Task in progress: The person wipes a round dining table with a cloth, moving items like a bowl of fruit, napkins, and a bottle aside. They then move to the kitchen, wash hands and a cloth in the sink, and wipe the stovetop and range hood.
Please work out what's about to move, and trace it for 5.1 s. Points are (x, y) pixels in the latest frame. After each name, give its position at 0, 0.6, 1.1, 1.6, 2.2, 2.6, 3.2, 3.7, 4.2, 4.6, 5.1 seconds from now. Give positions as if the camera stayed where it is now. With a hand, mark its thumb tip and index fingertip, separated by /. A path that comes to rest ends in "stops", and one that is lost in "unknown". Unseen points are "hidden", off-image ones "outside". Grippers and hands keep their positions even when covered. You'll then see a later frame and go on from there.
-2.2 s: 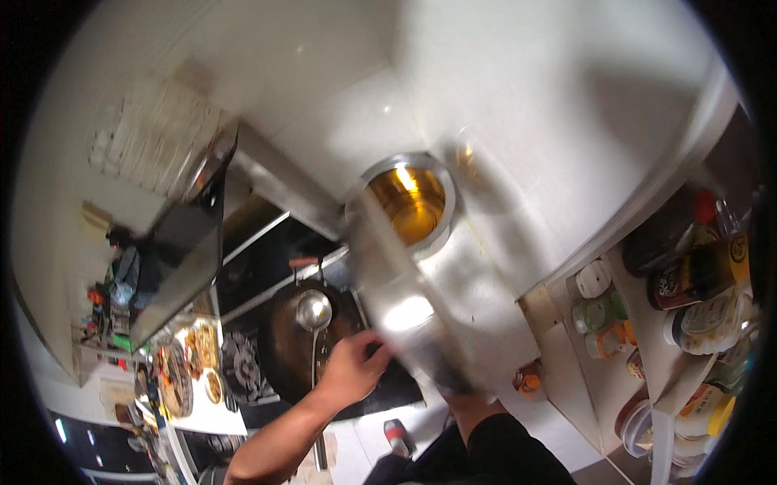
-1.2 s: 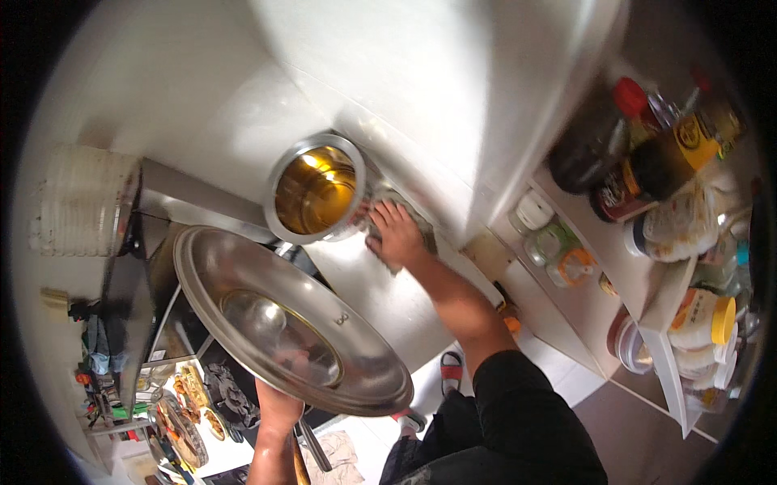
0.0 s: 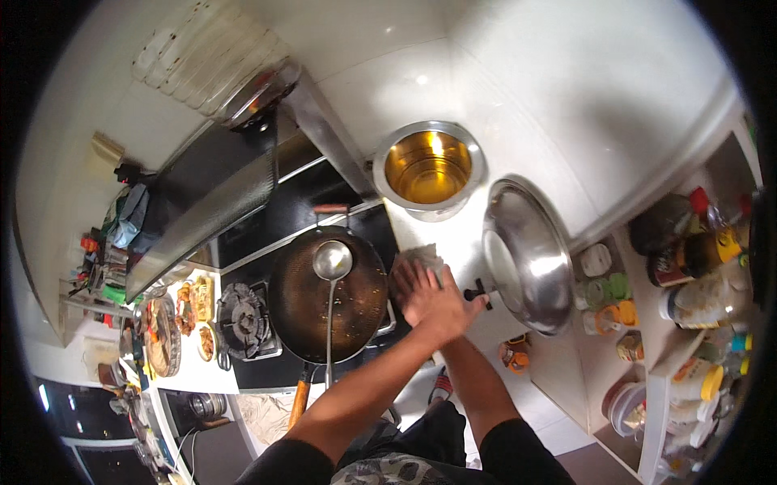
gray cleaning cloth: (419, 267) (426, 310) (383, 352) (402, 243) (307, 268) (330, 245) (297, 306) (311, 363) (320, 244) (361, 224) (391, 353)
black wok with wooden handle: (328, 293) (344, 291) (273, 326) (234, 375) (214, 390) (213, 388) (201, 389) (211, 381) (221, 367) (230, 356) (284, 317)
long steel ladle: (330, 303) (347, 318) (290, 351) (247, 387) (223, 399) (224, 397) (213, 400) (225, 396) (236, 383) (244, 369) (301, 338)
left hand: (478, 297)/(447, 266) (318, 406)/(316, 398) (249, 439)/(245, 429) (239, 459)/(253, 459) (253, 462)/(251, 458) (243, 469)/(239, 463) (229, 472)/(226, 466) (227, 465)/(226, 461) (236, 461)/(231, 454) (225, 438)/(235, 445) (253, 431)/(251, 418)
right hand: (398, 296)/(398, 271) (393, 319)/(402, 295) (369, 363)/(367, 344) (393, 237)/(397, 217) (297, 266)/(298, 257) (316, 261)/(321, 247) (292, 325)/(286, 308) (310, 385)/(305, 363) (303, 239)/(326, 228) (369, 228)/(380, 216) (390, 377)/(391, 367)

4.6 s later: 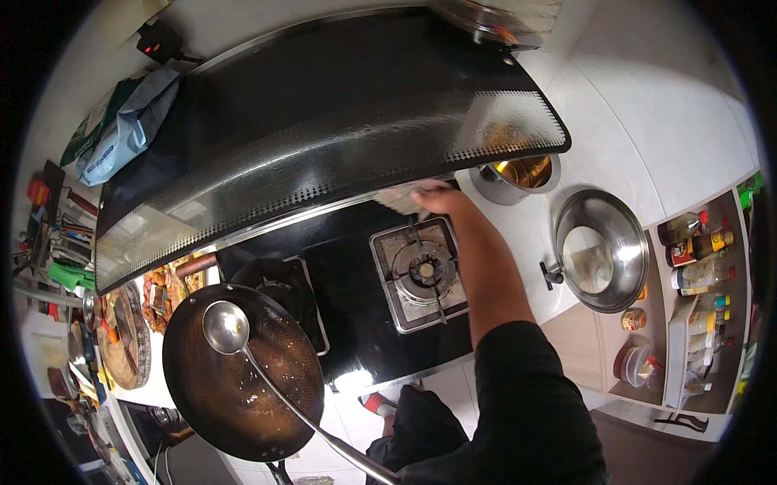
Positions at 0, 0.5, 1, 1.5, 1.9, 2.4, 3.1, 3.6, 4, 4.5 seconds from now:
gray cleaning cloth: (409, 196) (472, 337) (449, 167) (384, 183) (258, 199) (282, 183) (465, 105) (374, 139) (296, 179) (219, 229)
black wok with wooden handle: (243, 371) (334, 316) (281, 343) (193, 356) (176, 343) (181, 349) (192, 338) (183, 354) (173, 359) (146, 362)
long steel ladle: (273, 388) (368, 339) (316, 368) (213, 375) (199, 365) (203, 370) (211, 356) (201, 375) (194, 378) (166, 379)
left hand: outside (343, 475)/(334, 460) outside (275, 482)/(262, 468) (254, 473)/(242, 458) (243, 467)/(231, 452) (247, 445)/(234, 429) (241, 454)/(228, 437) (233, 465)/(221, 450) outside/(192, 467)
right hand: (424, 201)/(428, 191) (472, 362)/(475, 351) (450, 163)/(446, 156) (355, 167)/(369, 164) (242, 194)/(262, 178) (247, 187)/(270, 172) (413, 93)/(445, 88) (444, 149)/(444, 172) unknown

